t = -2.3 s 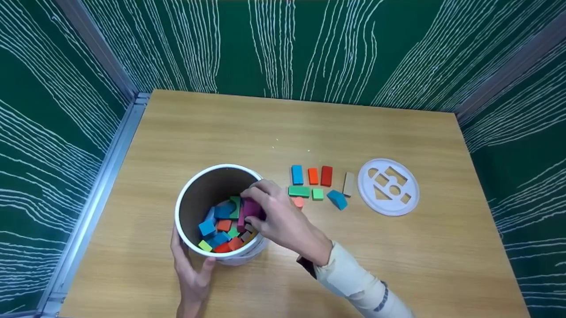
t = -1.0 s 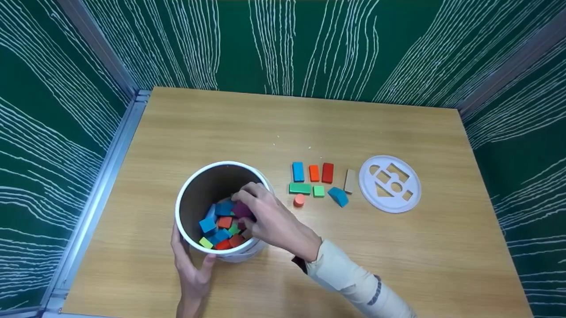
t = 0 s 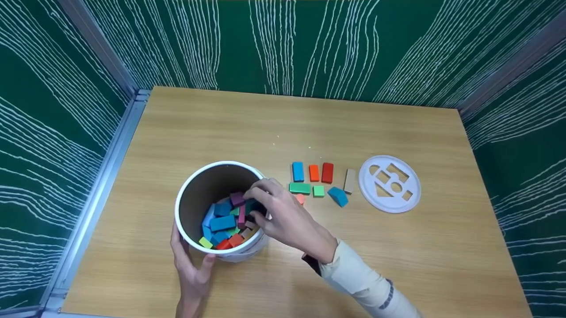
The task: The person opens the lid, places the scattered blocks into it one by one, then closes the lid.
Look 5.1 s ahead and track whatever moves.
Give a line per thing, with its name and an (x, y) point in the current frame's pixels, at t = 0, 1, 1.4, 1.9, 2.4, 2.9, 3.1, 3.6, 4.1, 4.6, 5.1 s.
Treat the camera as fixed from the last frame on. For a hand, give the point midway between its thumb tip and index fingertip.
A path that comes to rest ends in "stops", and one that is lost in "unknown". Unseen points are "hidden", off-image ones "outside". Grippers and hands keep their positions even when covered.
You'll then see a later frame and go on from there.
right hand: (259, 206) (294, 194) (298, 197) (302, 196) (306, 197) (307, 199) (308, 200) (308, 202) (307, 205) stops

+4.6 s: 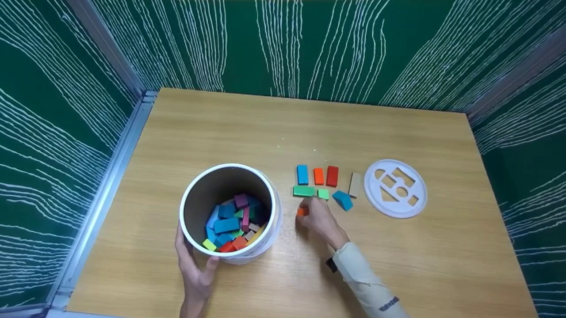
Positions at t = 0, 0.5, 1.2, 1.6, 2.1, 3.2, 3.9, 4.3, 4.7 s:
orange cylinder block: (302, 212) (303, 213) (307, 206) (307, 203) (307, 199) (298, 191) (283, 189) (272, 194) (261, 199)
right hand: (309, 210) (309, 212) (311, 205) (311, 202) (310, 197) (302, 192) (286, 190) (274, 194) (263, 200)

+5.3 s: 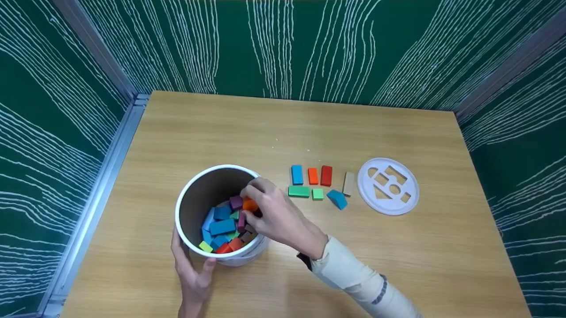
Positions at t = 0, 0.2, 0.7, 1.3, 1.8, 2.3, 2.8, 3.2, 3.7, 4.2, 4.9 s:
right hand: (253, 205) (252, 204) (254, 205) (272, 199) (287, 195) (299, 196) (307, 203) (316, 206) (336, 203) (342, 200) (344, 200)

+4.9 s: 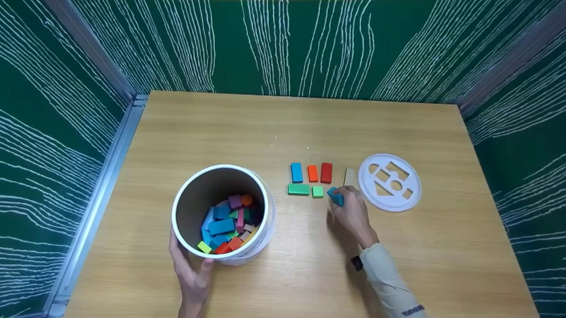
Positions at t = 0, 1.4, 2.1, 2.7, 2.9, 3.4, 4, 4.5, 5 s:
blue angled block: (336, 197) (337, 199) (337, 202) (339, 201) (339, 199) (336, 196) (333, 192) (325, 187) (313, 184)
right hand: (344, 197) (350, 197) (350, 202) (349, 199) (348, 197) (345, 194) (342, 189) (333, 184) (322, 181)

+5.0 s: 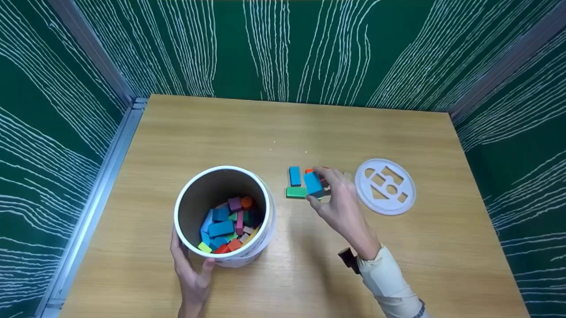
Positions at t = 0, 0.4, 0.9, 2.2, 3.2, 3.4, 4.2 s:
blue angled block: (313, 184) (302, 181) (290, 182) (247, 200) (254, 214) stops
right hand: (321, 182) (310, 179) (297, 180) (252, 198) (271, 190) (279, 187) (295, 189)

